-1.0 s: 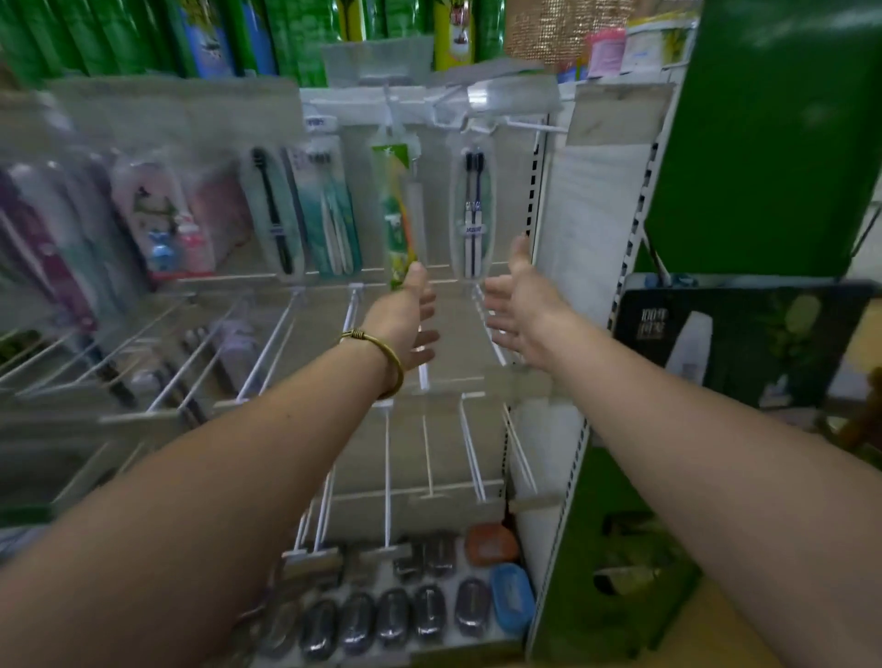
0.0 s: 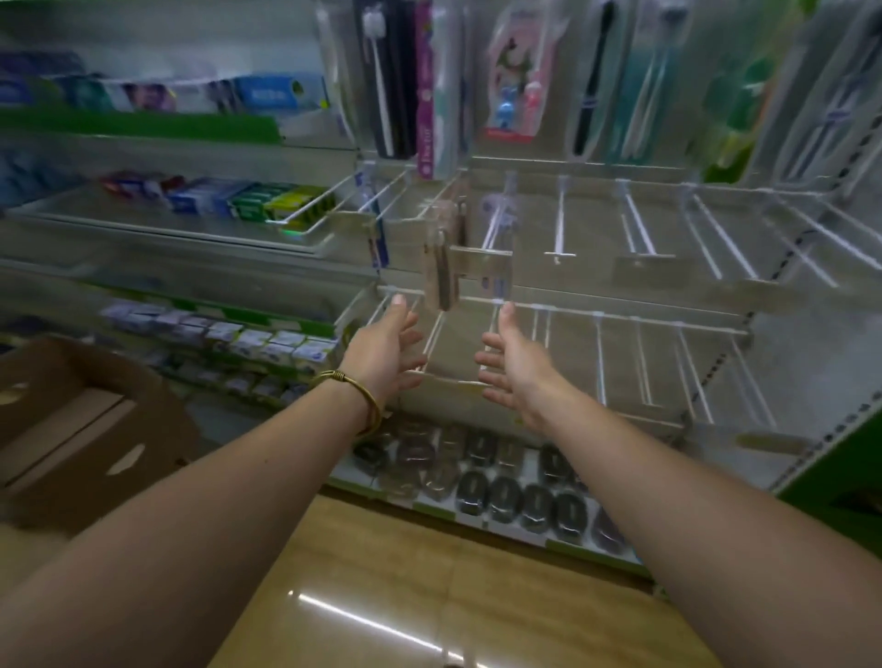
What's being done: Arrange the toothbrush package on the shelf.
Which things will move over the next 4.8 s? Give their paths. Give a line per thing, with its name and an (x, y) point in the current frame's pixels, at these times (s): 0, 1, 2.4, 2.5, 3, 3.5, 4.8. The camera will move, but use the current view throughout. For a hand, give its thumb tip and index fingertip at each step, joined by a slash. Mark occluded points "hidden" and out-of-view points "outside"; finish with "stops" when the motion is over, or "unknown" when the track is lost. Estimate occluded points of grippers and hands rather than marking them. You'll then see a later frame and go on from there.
peach AUBO two-toothbrush package: (441, 259) (441, 259) (452, 236) (450, 237) (441, 250) (450, 236) (450, 236)
lilac three-toothbrush package: (498, 245) (498, 245) (498, 245) (498, 245) (484, 260) (496, 251) (491, 259)
left hand: (401, 297)/(418, 317) (406, 259)/(405, 260) (439, 238)/(446, 263) (437, 243)/(443, 269) (446, 261)/(453, 281) (473, 258)/(472, 265) (470, 272)/(469, 285)
right hand: (505, 304)/(480, 337) (445, 253)/(456, 262) (458, 241)/(459, 255) (461, 247)/(465, 260) (477, 266)/(474, 284) (514, 261)/(525, 267) (515, 264)/(516, 275)

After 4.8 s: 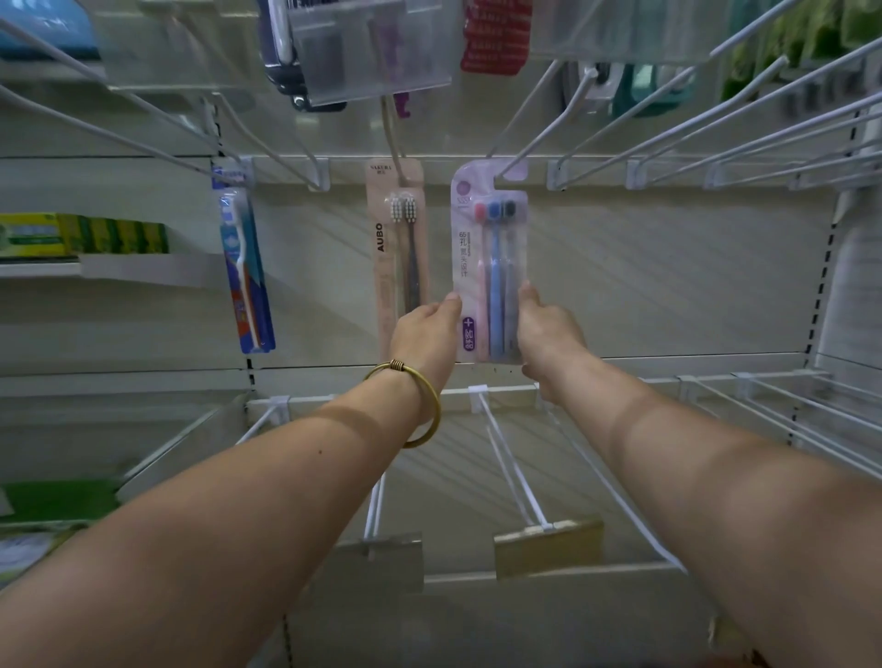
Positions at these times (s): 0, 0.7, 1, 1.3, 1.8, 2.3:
left hand: (455, 290)/(459, 313) (464, 288)/(473, 309) (477, 279)/(484, 305) (477, 282)/(478, 301) (465, 287)/(465, 305) (438, 281)/(438, 307)
right hand: (526, 278)/(516, 318) (519, 284)/(507, 319) (519, 283)/(512, 317) (517, 281)/(513, 316) (525, 282)/(522, 320) (551, 288)/(550, 342)

